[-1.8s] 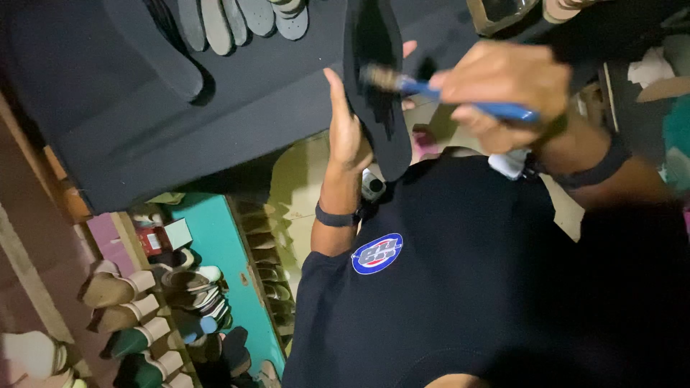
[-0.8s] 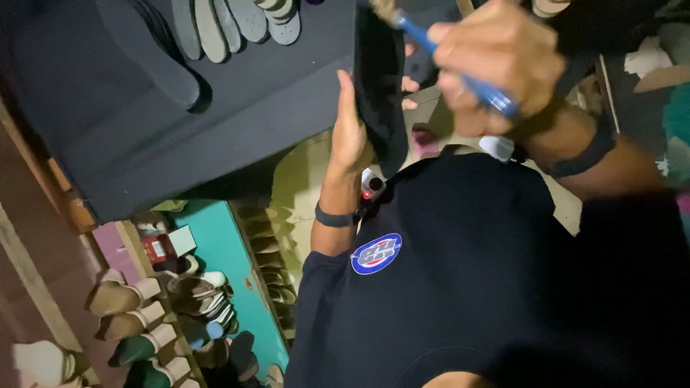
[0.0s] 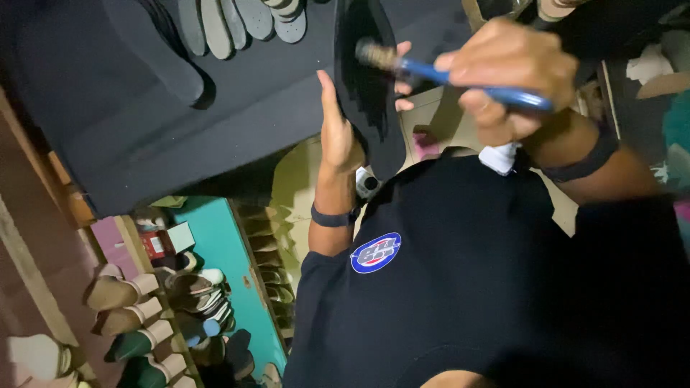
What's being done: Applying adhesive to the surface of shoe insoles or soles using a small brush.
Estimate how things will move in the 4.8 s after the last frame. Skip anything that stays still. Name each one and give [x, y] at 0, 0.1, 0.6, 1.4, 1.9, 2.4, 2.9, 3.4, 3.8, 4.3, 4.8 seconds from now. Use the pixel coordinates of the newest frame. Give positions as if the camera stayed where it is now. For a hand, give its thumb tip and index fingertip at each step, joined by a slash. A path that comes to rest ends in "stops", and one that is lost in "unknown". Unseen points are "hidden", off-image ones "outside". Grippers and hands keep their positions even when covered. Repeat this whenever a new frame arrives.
black shoe insole: [365, 73] [371, 68] [370, 76] [366, 71] [361, 88] [358, 85] [356, 77] [361, 73] [357, 58] [363, 58] [369, 57]
blue-handled glue brush: [451, 78] [471, 51] [444, 68] [426, 71] [413, 83] [418, 92] [431, 81] [465, 82] [443, 130] [452, 100] [466, 87]
left hand: [316, 72]/[385, 45] [320, 73]/[385, 43] [323, 80]/[393, 72] [322, 82]/[391, 81] [313, 92]/[381, 70] [304, 81]/[380, 46] [301, 83]/[382, 60] [305, 77]/[384, 52] [293, 68]/[374, 25] [308, 66]/[388, 31] [312, 57]/[396, 12]
right hand: [463, 97]/[465, 80] [479, 73]/[487, 47] [440, 112]/[451, 79] [417, 109]/[425, 98] [417, 122]/[421, 111] [425, 136]/[428, 122] [433, 132]/[439, 114] [460, 144]/[476, 110] [443, 176]/[450, 154] [441, 142]/[461, 117] [461, 119]/[478, 99]

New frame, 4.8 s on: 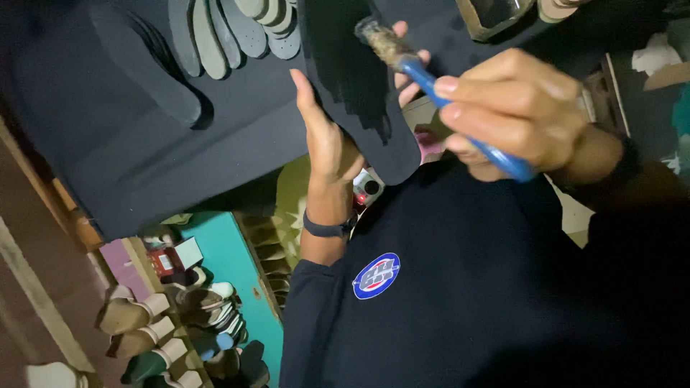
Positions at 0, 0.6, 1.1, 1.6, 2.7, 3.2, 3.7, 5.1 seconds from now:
black shoe insole: [347, 67] [335, 63] [377, 58] [364, 56] [368, 75] [360, 70] [360, 67] [377, 74]
blue-handled glue brush: [440, 95] [423, 120] [475, 51] [460, 109] [438, 160] [419, 149] [423, 126] [471, 93]
left hand: [290, 72]/[371, 20] [275, 68]/[353, 19] [323, 58]/[407, 49] [305, 52]/[392, 30] [304, 44]/[394, 27] [296, 47]/[384, 25] [297, 48]/[377, 15] [317, 56]/[411, 56]
right hand: [438, 127]/[452, 107] [424, 163]/[433, 144] [469, 91]/[490, 63] [466, 150]/[466, 131] [450, 194]/[431, 161] [428, 186]/[422, 171] [435, 151]/[443, 125] [472, 118]/[461, 91]

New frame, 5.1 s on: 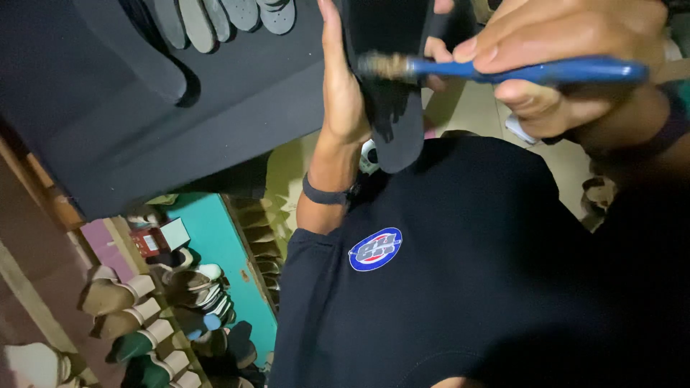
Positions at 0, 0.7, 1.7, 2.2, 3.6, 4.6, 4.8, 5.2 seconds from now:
black shoe insole: [385, 43] [383, 45] [399, 50] [394, 51] [387, 37] [371, 31] [382, 34] [395, 40]
blue-handled glue brush: [491, 71] [489, 117] hidden [487, 114] [465, 81] [450, 144] [481, 126] [480, 69]
left hand: [319, 17]/[424, 25] [315, 15]/[418, 0] [336, 24]/[434, 11] [334, 23]/[426, 6] [344, 29]/[417, 4] [317, 14]/outside [328, 14]/outside [341, 24]/[422, 6]
right hand: [489, 100]/[479, 68] [487, 138]/[483, 117] unknown

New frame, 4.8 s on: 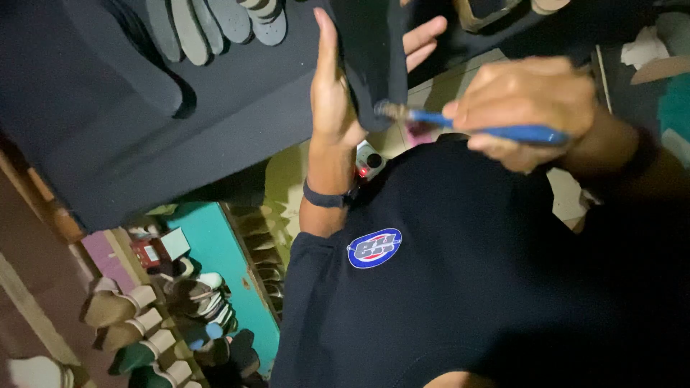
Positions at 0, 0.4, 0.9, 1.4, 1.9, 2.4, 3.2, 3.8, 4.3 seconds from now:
black shoe insole: [369, 39] [382, 45] [377, 45] [361, 45] [386, 49] [359, 39] [373, 48] [326, 49] [270, 43]
blue-handled glue brush: [466, 124] [463, 69] [472, 118] [437, 133] [457, 89] [439, 154] [454, 95] [428, 105] [371, 124]
left hand: [315, 20]/[402, 3] [329, 30]/[407, 12] [327, 31]/[401, 5] [312, 32]/outside [343, 37]/[407, 15] [316, 32]/[371, 6] [325, 40]/[387, 17] [276, 45]/[334, 15] [220, 36]/outside
right hand: [467, 141]/[466, 123] [453, 114]/[464, 91] [472, 133]/[470, 119] [435, 165]/[440, 141] [453, 115]/[454, 93] [440, 178]/[436, 158] [446, 128]/[450, 104] [427, 134]/[431, 115] [376, 152]/[376, 128]

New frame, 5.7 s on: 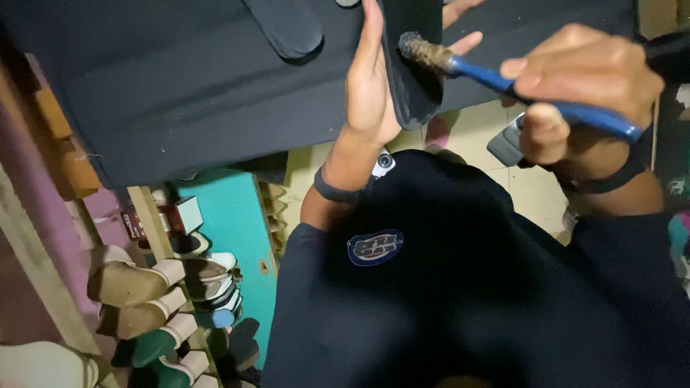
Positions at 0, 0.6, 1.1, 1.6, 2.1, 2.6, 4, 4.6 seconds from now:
black shoe insole: [413, 34] [412, 36] [409, 39] [403, 41] [423, 40] [486, 47] [598, 37] outside
blue-handled glue brush: [511, 86] [498, 111] [512, 110] [518, 124] [537, 147] [547, 164] outside outside
left hand: [361, 8]/outside [356, 7]/[423, 1] [354, 6]/outside outside/[412, 6] [377, 17]/outside [451, 32]/[508, 16] [541, 69]/[608, 44] outside
right hand: [520, 119]/[527, 90] [495, 145]/[507, 119] [503, 134]/[517, 117] [505, 165]/[514, 145] [545, 165]/[545, 144] [533, 196]/[543, 175] outside outside

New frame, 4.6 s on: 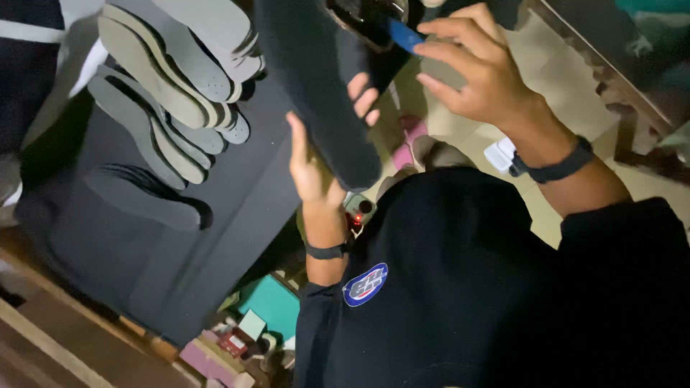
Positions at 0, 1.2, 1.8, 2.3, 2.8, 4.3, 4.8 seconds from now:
black shoe insole: [309, 78] outside outside outside hidden hidden hidden
blue-handled glue brush: [395, 31] outside stops
left hand: [286, 118]/[334, 78] outside unknown
right hand: [419, 81]/[416, 56] outside outside outside unknown

